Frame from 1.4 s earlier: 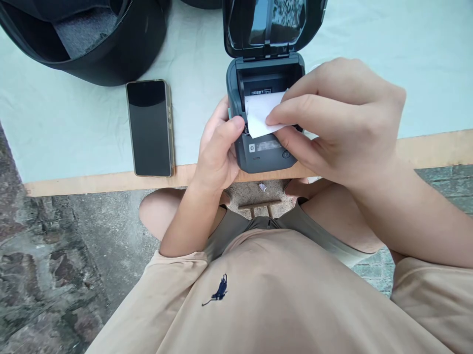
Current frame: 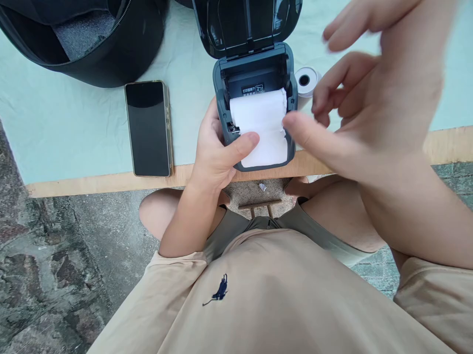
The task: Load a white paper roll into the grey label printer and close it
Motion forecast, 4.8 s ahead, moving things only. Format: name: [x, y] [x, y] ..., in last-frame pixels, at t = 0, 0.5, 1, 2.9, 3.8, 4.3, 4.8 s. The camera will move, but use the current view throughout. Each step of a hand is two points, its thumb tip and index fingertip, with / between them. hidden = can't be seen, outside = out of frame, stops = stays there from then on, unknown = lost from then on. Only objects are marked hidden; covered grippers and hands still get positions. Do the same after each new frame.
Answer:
thin white paper roll with wide black core: [259, 116] [266, 123] [265, 147] [261, 115] [263, 118] outside [390, 22]
left hand: [256, 127]/[246, 93] [263, 140]/[249, 97] [257, 134]/[247, 94] [209, 89]/[252, 85] [217, 101]/[248, 96] [199, 93]/[251, 90] [203, 91]/[251, 87]
right hand: [280, 134]/[292, 69] [313, 51]/outside [290, 129]/[280, 96] unknown

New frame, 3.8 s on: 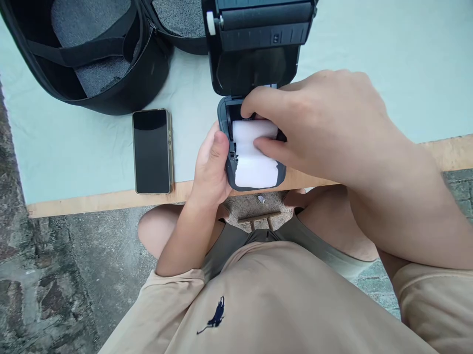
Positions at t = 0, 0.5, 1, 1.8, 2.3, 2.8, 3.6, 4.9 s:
grey label printer: [255, 130] [249, 129] [249, 129] [250, 129] [251, 129] [249, 129] [257, 133] [245, 129]
thin white paper roll with wide black core: [255, 141] [389, 50] [354, 63] [359, 66] stops
white paper roll with narrow core: [291, 111] [291, 111] [291, 111] [291, 114] [296, 111] [297, 101] [270, 121] [247, 133]
left hand: [215, 129]/[241, 123] [199, 123]/[243, 117] [202, 121]/[243, 117] [204, 122]/[246, 109] [203, 123]/[244, 110] [197, 127]/[245, 116] [246, 148]/[247, 117] [238, 151]/[234, 122]
right hand: [264, 138]/[261, 123] [406, 5]/outside [337, 91]/[343, 54] [281, 131]/[273, 99] [296, 130]/[283, 96] [296, 126]/[297, 84] [280, 125]/[258, 108] [262, 156]/[258, 101]

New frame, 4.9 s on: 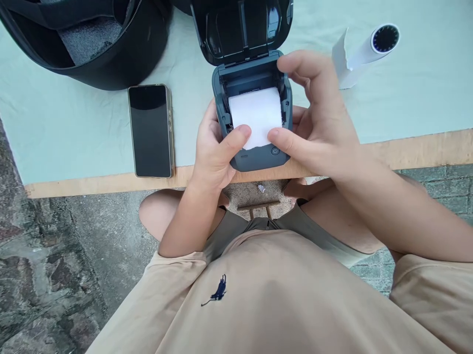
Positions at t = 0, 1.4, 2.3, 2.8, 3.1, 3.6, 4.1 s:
grey label printer: [253, 106] [267, 104] [266, 120] [266, 116] [267, 116] [267, 115] [268, 112]
white paper roll with narrow core: [255, 112] [266, 128] [270, 162] [268, 160] [268, 161] [261, 159] [264, 118]
left hand: [245, 131]/[240, 100] [265, 151]/[251, 99] [251, 131]/[254, 95] [193, 110]/[249, 90] [193, 108]/[250, 87] [193, 102]/[247, 95] [219, 114]/[249, 88]

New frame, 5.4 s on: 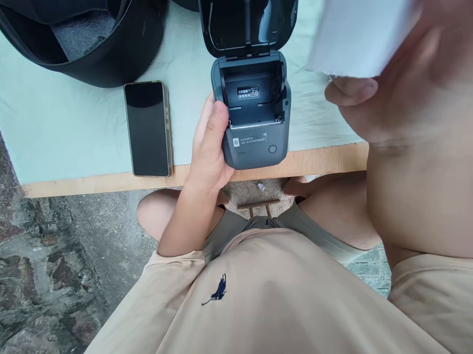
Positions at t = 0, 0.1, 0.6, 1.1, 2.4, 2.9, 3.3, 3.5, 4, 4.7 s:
thin white paper roll with wide black core: [394, 33] [394, 33] [394, 33] hidden [369, 47] [374, 51] [333, 67] [275, 90] [259, 102] [246, 109]
white paper roll with narrow core: [358, 34] [353, 40] [310, 85] [306, 85] stops
left hand: [196, 106]/[235, 73] [195, 106]/[234, 70] [208, 95]/[237, 67] [209, 97]/[236, 69] [220, 95]/[246, 77] [218, 96]/[237, 70] [228, 99]/[242, 70] [231, 102]/[245, 83] [225, 99]/[239, 84] [243, 126]/[232, 78]
right hand: outside outside [296, 113]/[302, 66] unknown

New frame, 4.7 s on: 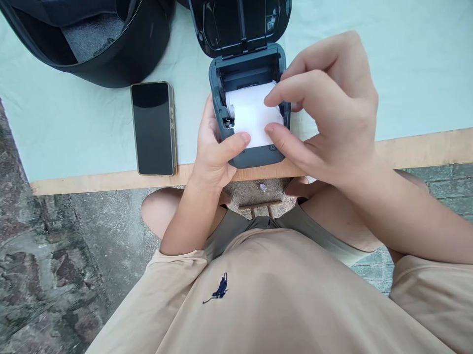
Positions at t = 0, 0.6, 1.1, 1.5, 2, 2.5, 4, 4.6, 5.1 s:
grey label printer: [249, 102] [251, 103] [270, 109] [261, 109] [263, 120] [264, 117] [269, 109] [266, 113] [263, 111]
thin white paper roll with wide black core: [253, 108] [254, 113] [270, 128] [264, 146] [260, 165] hidden [267, 119] [267, 118] [317, 85]
left hand: [248, 125]/[238, 78] [252, 130]/[237, 90] [268, 152]/[250, 84] [263, 137]/[241, 76] [241, 131]/[252, 94] unknown
right hand: [275, 125]/[268, 110] [274, 132]/[268, 104] [318, 62]/outside [289, 129]/[278, 102] [277, 152]/[268, 83] [282, 142]/[265, 83] unknown

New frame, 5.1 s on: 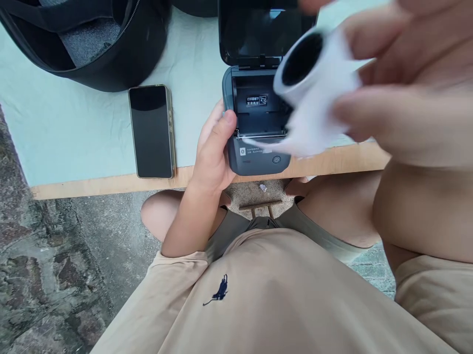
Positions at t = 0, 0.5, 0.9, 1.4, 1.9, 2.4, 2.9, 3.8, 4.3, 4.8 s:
grey label printer: [260, 113] [259, 110] [259, 108] [253, 106] [251, 105] [256, 107] [264, 113] [249, 106] [244, 103] [248, 105]
thin white paper roll with wide black core: [315, 86] [400, 28] [390, 32] [342, 72] stops
white paper roll with narrow core: [308, 84] [308, 84] [308, 84] [308, 84] [311, 73] [342, 75] [281, 97] [252, 110] [248, 111] [253, 115]
left hand: [225, 102]/[250, 98] [219, 98]/[256, 93] [219, 95]/[255, 90] [213, 94]/[256, 91] [205, 95]/[252, 95] [225, 97]/[249, 78] [241, 105]/[258, 87] [220, 115]/[234, 87] [246, 139]/[232, 93] [253, 143]/[232, 92]

